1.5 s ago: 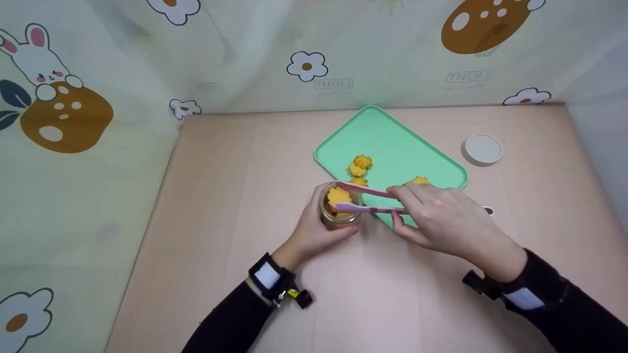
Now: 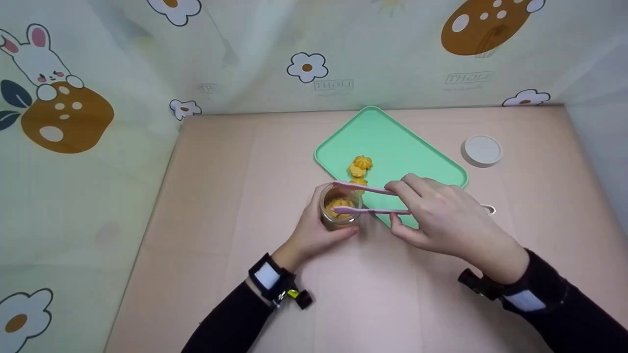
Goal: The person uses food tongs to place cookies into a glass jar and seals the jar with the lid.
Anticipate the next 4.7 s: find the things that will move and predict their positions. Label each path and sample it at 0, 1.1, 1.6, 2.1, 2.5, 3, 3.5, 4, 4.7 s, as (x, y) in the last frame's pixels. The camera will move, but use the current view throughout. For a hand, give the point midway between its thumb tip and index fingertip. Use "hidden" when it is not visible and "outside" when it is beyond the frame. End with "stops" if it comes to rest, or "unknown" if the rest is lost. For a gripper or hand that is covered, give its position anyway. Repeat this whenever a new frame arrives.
pink food tongs: (379, 201) (447, 189) (454, 191) (452, 190) (447, 195) (445, 196) (439, 193) (427, 181) (386, 186)
yellow flower-shaped cookie: (420, 185) (420, 185) (420, 185) (420, 185) (417, 188) (414, 186) (409, 182) (392, 167) (347, 175)
right hand: (390, 205) (459, 197) (465, 200) (462, 202) (460, 206) (458, 208) (453, 204) (441, 191) (402, 195)

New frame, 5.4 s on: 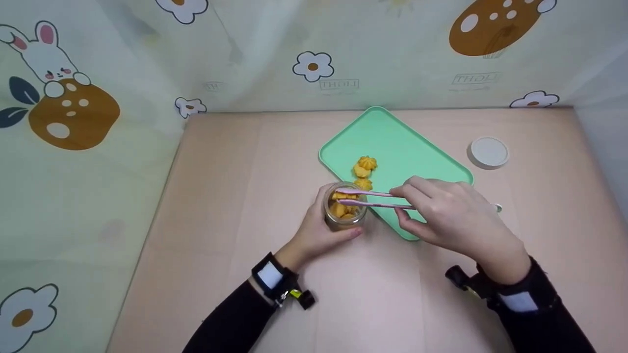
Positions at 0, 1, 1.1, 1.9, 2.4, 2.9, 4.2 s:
pink food tongs: (379, 200) (377, 198) (377, 198) (394, 160) (384, 166) (393, 166) (411, 168)
yellow swirled cookie: (367, 163) (367, 163) (367, 163) (367, 163) (367, 163) (374, 159) (391, 162)
right hand: (394, 205) (387, 203) (387, 202) (402, 169) (390, 175) (399, 174) (420, 178)

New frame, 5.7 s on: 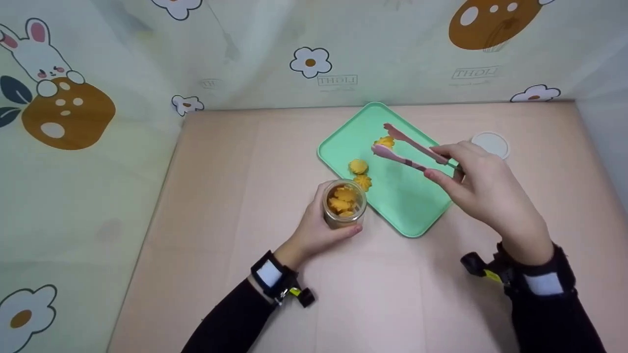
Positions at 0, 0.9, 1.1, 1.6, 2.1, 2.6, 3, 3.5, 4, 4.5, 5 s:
pink food tongs: (412, 154) (378, 200) (376, 203) (381, 201) (383, 187) (394, 163) (391, 167) (382, 172) stops
yellow swirled cookie: (384, 144) (342, 195) (342, 198) (341, 208) stops
right hand: (423, 169) (385, 211) (383, 214) (390, 212) (392, 197) (403, 172) (396, 175) (389, 179) (388, 182) stops

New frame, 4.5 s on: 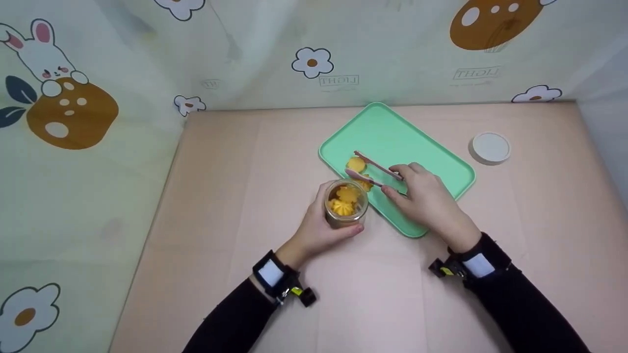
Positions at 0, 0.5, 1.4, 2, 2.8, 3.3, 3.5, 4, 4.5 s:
pink food tongs: (378, 176) (379, 174) (400, 154) (410, 152) (379, 200) (375, 203) (375, 206) (378, 207) (380, 205)
pale yellow flat cookie: (356, 165) (358, 163) (377, 141) (379, 136) (343, 188) (340, 193) (342, 196) stops
right hand: (383, 182) (385, 182) (407, 164) (421, 167) (386, 211) (382, 215) (382, 216) (384, 216) (388, 215)

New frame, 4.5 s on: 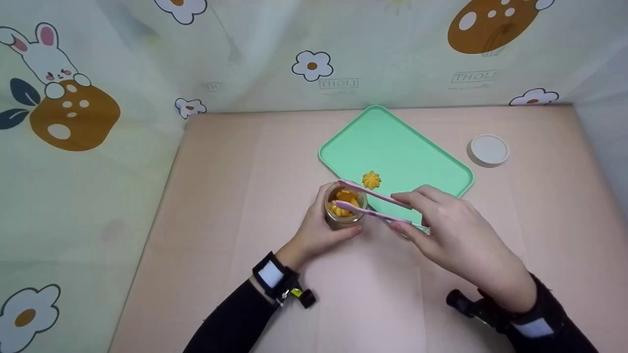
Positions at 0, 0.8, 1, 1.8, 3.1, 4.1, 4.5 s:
pink food tongs: (380, 206) (403, 179) (398, 182) (395, 186) (396, 185) (397, 181) (399, 174)
right hand: (387, 216) (411, 188) (406, 192) (403, 194) (405, 195) (407, 193) (409, 189)

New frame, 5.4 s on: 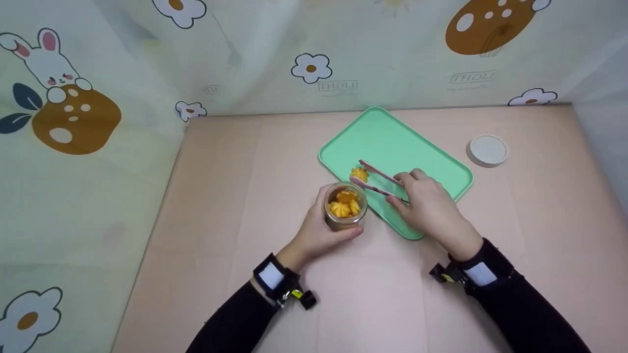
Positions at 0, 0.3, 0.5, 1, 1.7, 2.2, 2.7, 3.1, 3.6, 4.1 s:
pink food tongs: (382, 183) (381, 183) (384, 182) (392, 173) (387, 181) (389, 181) (391, 179) (396, 175) (398, 174) (409, 168)
yellow swirled cookie: (359, 175) (360, 174) (362, 174) (362, 173) (362, 172) (364, 172) (367, 171) (369, 168) (372, 166) (374, 156)
right hand: (389, 192) (389, 192) (392, 191) (400, 187) (395, 190) (397, 190) (399, 189) (404, 186) (406, 184) (417, 182)

